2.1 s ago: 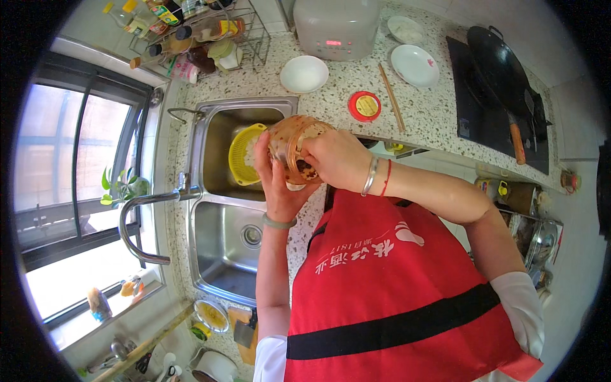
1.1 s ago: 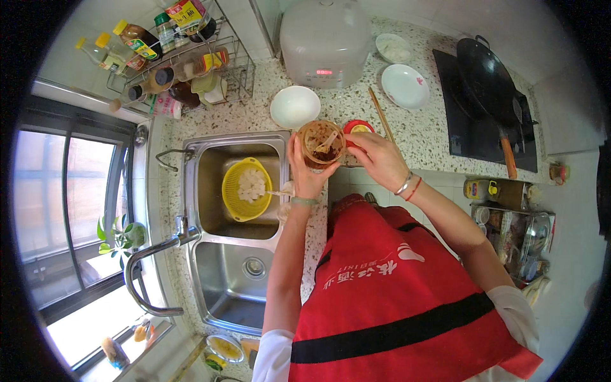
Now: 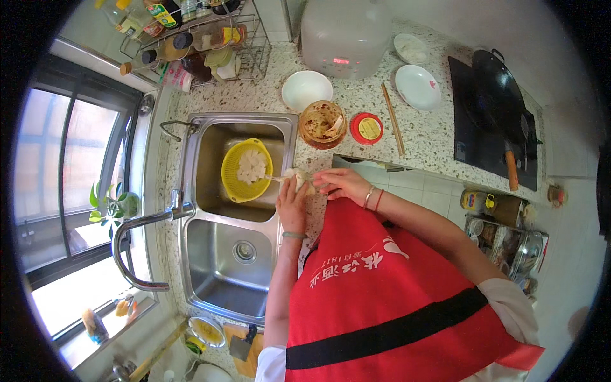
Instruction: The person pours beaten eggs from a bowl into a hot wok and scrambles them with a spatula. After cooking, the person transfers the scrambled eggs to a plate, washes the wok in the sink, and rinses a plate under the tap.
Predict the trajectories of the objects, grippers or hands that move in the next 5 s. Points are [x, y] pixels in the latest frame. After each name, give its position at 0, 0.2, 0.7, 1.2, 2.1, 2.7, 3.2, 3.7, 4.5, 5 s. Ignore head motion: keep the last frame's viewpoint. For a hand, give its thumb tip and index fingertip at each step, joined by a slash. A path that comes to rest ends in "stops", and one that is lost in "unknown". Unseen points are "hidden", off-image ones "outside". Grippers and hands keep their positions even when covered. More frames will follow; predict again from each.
beige dishcloth: [297, 181] [301, 179] [312, 188] [291, 195] [295, 205] stops
slotted metal spatula: [526, 136] [526, 136] [526, 136] [526, 136] [526, 136] [510, 129] [536, 118] [531, 120] [525, 123] [521, 136]
left hand: [303, 195]/[304, 179] [300, 188]/[297, 175] [310, 191]/[309, 178] [306, 201]/[293, 186] [481, 199]/[476, 193] [498, 177]/[490, 182] [505, 169]/[493, 163] stops
right hand: [325, 174]/[315, 176] [318, 168]/[310, 172] [313, 185]/[297, 190] [329, 180]/[310, 185] [512, 196]/[507, 192] [513, 161]/[516, 153] [541, 152]/[541, 146] [527, 130]/[527, 131] [528, 132]/[528, 135] [532, 162]/[533, 155]

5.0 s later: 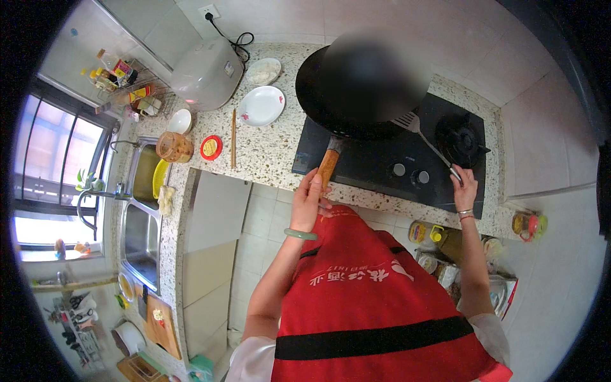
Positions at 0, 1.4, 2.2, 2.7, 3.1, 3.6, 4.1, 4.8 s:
black wok with wooden handle: [355, 91] [338, 81] stops
empty white bowl: [180, 122] [180, 122] [175, 121] [122, 203] [119, 238] [120, 237] [132, 184] [182, 118]
left hand: [316, 175]/[320, 170] [189, 221]/[189, 216] [155, 190]/[160, 185] [129, 213]/[132, 208] [130, 248]/[129, 243] [130, 246]/[130, 242] [127, 234]/[134, 228] [134, 219]/[142, 210]
right hand: [452, 174]/[455, 164] [218, 129]/[219, 133] [195, 109]/[196, 110] [134, 182]/[139, 184] [126, 219]/[131, 221] [125, 219]/[131, 220] [143, 176]/[146, 178] [187, 129]/[192, 125]

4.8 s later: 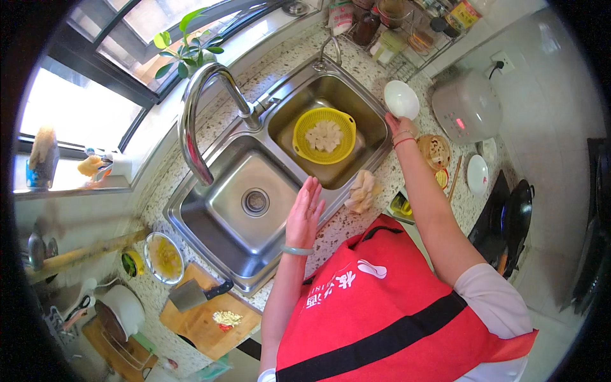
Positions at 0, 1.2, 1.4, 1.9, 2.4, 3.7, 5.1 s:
empty white bowl: [401, 100] [413, 106] stops
white plate with pink flowers: [477, 175] [477, 175] [477, 175] [477, 175] [474, 177] [259, 221] [219, 203]
left hand: [304, 192]/[311, 179] [376, 233]/[374, 211] [411, 258]/[411, 242] [422, 259]/[420, 250] [414, 222]/[412, 215] [250, 243]/[245, 229] [229, 227]/[231, 217]
right hand: [398, 116]/[398, 113] [409, 228]/[395, 229] [436, 257]/[426, 250] [467, 206]/[460, 203] [464, 189]/[460, 187] [295, 126]/[295, 119] [285, 91]/[281, 90]

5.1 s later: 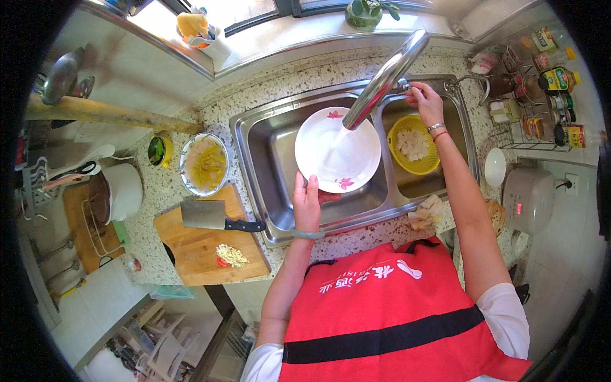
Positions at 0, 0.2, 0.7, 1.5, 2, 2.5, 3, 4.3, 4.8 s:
white plate with pink flowers: [337, 150] [336, 151] [335, 153] [336, 155] [339, 158] [368, 178] [434, 239] [473, 270] [472, 265]
left hand: [313, 174]/[317, 165] [312, 175]/[317, 167] [312, 175]/[317, 167] [313, 176]/[316, 167] [315, 179]/[316, 168] [335, 195]/[336, 180] [400, 240]/[401, 223] [469, 259]/[470, 250] [468, 250]/[468, 242]
right hand: [413, 88]/[410, 85] [413, 88]/[410, 84] [415, 88]/[413, 85] [418, 87]/[413, 86] [416, 92]/[413, 87] [406, 180]/[395, 177] [445, 251]/[439, 244] [463, 285]/[462, 280] [464, 281]/[461, 277]

